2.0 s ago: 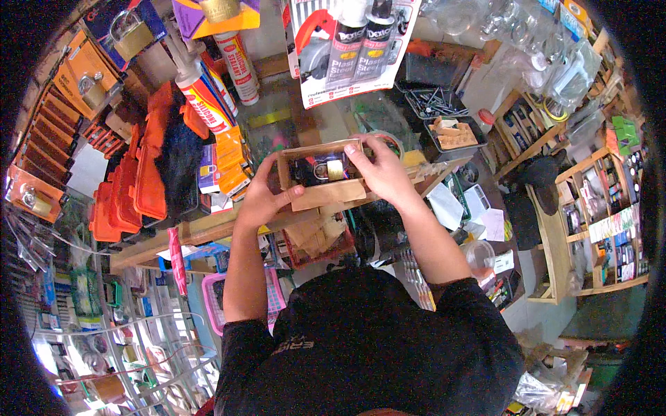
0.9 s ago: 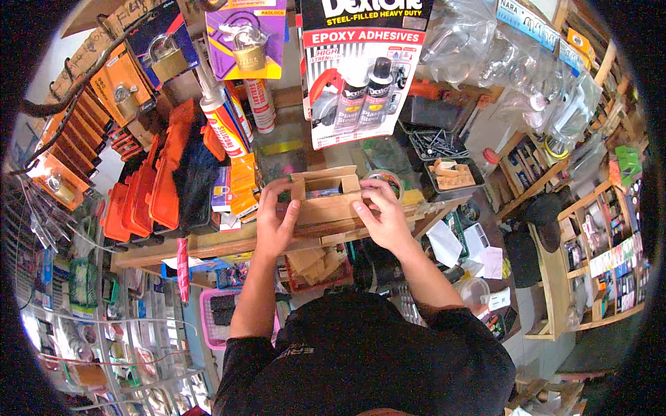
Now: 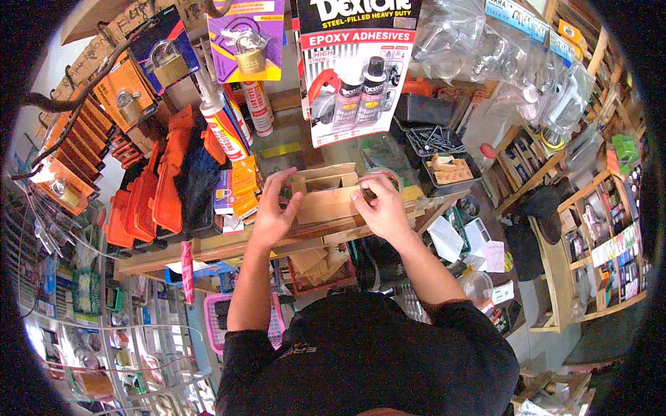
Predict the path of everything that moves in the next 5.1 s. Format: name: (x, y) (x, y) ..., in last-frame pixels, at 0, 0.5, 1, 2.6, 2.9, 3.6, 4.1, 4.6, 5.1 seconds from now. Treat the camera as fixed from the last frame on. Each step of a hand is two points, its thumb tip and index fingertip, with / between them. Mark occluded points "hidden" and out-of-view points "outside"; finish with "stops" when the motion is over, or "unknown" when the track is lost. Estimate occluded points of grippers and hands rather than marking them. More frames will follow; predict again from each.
roll of clear tape: (383, 182) (383, 182) (383, 182) (378, 269) (369, 293) (371, 299) (373, 297) (382, 289) (388, 288)
left hand: (300, 195)/(294, 172) (299, 194)/(295, 189) (302, 204)/(296, 189) (328, 300)/(316, 288) (362, 313)/(337, 280) (364, 316)/(346, 287) (356, 311)/(347, 290) (363, 301)/(361, 294) (364, 287)/(364, 285)
right hand: (355, 196)/(363, 190) (352, 193)/(361, 180) (348, 201)/(353, 183) (391, 289)/(389, 274) (382, 316)/(380, 302) (386, 324)/(383, 312) (385, 319)/(380, 308) (389, 311)/(385, 299) (391, 317)/(391, 306)

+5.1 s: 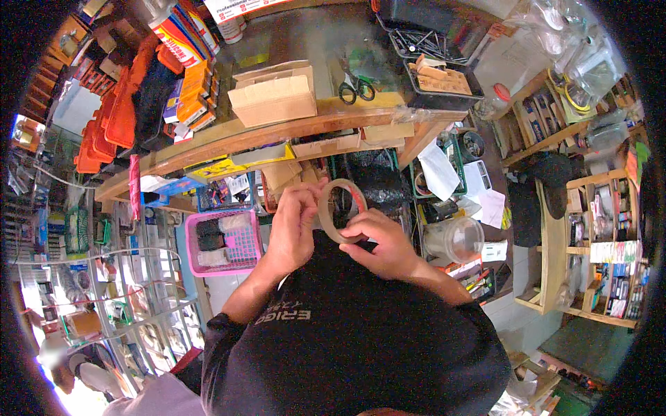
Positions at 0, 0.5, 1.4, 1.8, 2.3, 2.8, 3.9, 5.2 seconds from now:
roll of clear tape: (342, 211) (301, 241) (287, 255) (281, 252) (291, 244) (283, 249) (271, 268) (274, 272)
black-handled scissors: (353, 82) (353, 82) (363, 81) (382, 125) (316, 216) (314, 222) (362, 244) (314, 254)
left hand: (313, 206)/(312, 202) (271, 186)/(276, 185) (272, 201)/(278, 202) (269, 204)/(274, 202) (285, 193)/(290, 194) (269, 195)/(271, 199) (267, 219)/(266, 221) (274, 224)/(273, 218)
right hand: (344, 249)/(344, 235) (318, 280)/(316, 265) (363, 95)/(378, 86) (378, 157)/(376, 140) (297, 266)/(302, 236) (289, 274)/(297, 244) (397, 289)/(371, 240) (355, 292)/(327, 255)

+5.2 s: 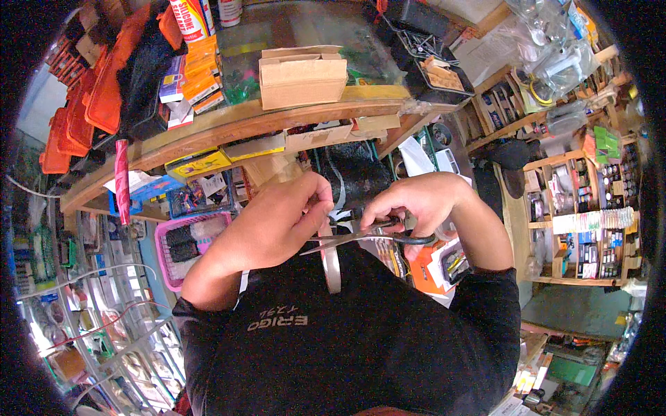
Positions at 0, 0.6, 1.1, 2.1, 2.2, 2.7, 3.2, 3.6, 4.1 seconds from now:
right hand: (406, 265)/(367, 236) (409, 266)/(365, 236) (402, 267)/(361, 237) (402, 270)/(364, 246) (406, 272)/(363, 247) (406, 275)/(359, 249) (404, 275)/(364, 249) (400, 271)/(368, 249) (422, 267)/(379, 234)

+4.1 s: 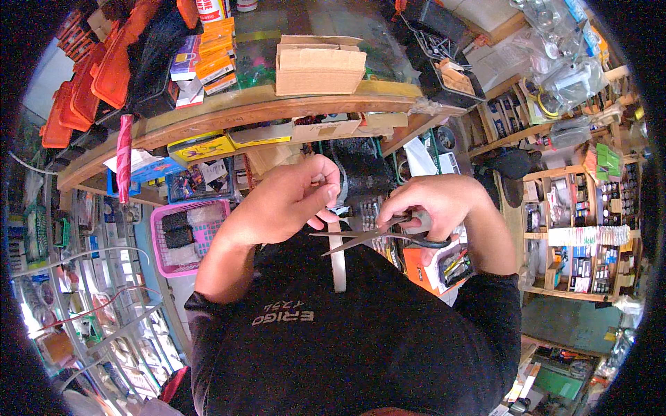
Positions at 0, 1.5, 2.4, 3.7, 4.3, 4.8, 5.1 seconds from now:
roll of clear tape: (337, 258) (333, 251) (328, 253) (310, 238) (342, 210) (407, 81) (393, 71)
black-handled scissors: (373, 235) (398, 241) (403, 257) (371, 68) (383, 64) stops
strip of clear tape: hidden hidden hidden hidden hidden (319, 132) (349, 124)
left hand: (333, 188)/(336, 187) (330, 189)/(329, 187) (326, 190)/(324, 190) (284, 184)/(284, 180) (308, 169)/(308, 170) (309, 128)/(310, 129) (338, 125)/(335, 122)
right hand: (426, 265)/(384, 229) (446, 252)/(410, 224) (448, 263)/(414, 238) (374, 78)/(384, 74) (359, 233)/(345, 219) (402, 115)/(404, 105) (395, 95)/(392, 81)

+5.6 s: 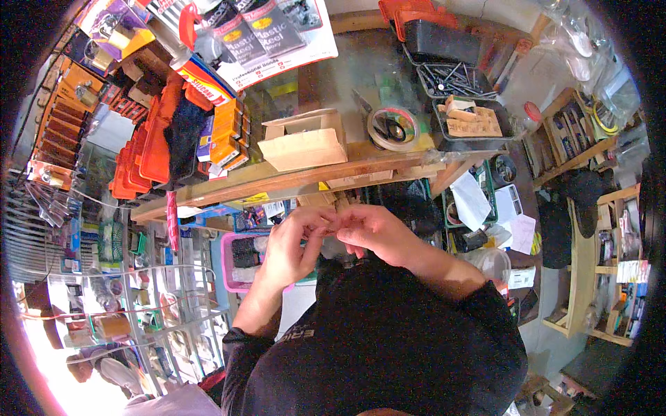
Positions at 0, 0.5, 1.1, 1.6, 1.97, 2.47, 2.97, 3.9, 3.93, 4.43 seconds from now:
small brown cardboard box: (303, 142) (303, 142) (303, 142) (303, 142) (303, 142) (305, 141) (309, 143) (320, 149) stops
strip of clear tape: (333, 226) (343, 217) (333, 218) (336, 226) (354, 201) (364, 165) (342, 134) (345, 144) stops
left hand: (321, 227)/(320, 222) (333, 224)/(335, 214) (337, 231)/(321, 215) (344, 244)/(318, 222) (337, 210)/(313, 197) (312, 137)/(308, 123) (317, 141)/(311, 126) (324, 167)/(318, 141) stops
right hand: (338, 231)/(332, 236) (345, 216)/(340, 225) (340, 218)/(337, 225) (345, 232)/(342, 240) (363, 202)/(360, 204) (372, 169)/(369, 168) (351, 128)/(353, 130) (352, 149)/(357, 148) stops

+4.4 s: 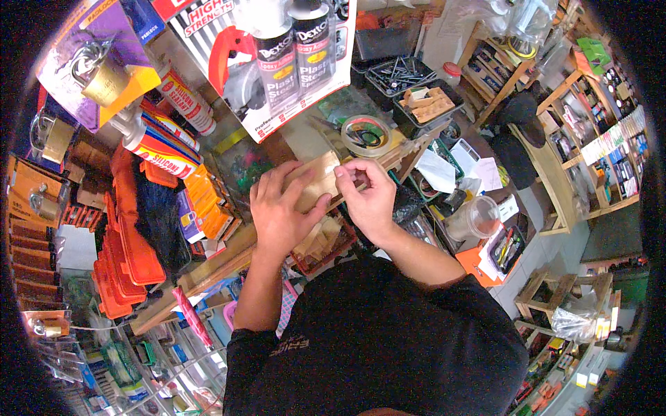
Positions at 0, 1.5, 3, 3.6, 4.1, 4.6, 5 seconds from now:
small brown cardboard box: (309, 183) (310, 183) (298, 178) stops
roll of clear tape: (365, 135) (365, 135) (365, 135) (365, 135) (365, 135) (362, 133) (380, 151)
strip of clear tape: (331, 168) (333, 170) (320, 166) (318, 162) hidden hidden hidden
left hand: (324, 198)/(309, 176) (320, 198)/(310, 173) (303, 192)/(304, 170) (302, 188)/(305, 166) (303, 185)/(311, 162) (329, 244)/(328, 235) (338, 303)/(328, 304)
right hand: (339, 171)/(345, 170) (340, 167)/(344, 164) (328, 167)/(331, 160) (327, 183)/(328, 161) (371, 169)/(373, 154) (379, 156)/(373, 142) (405, 172)/(404, 159)

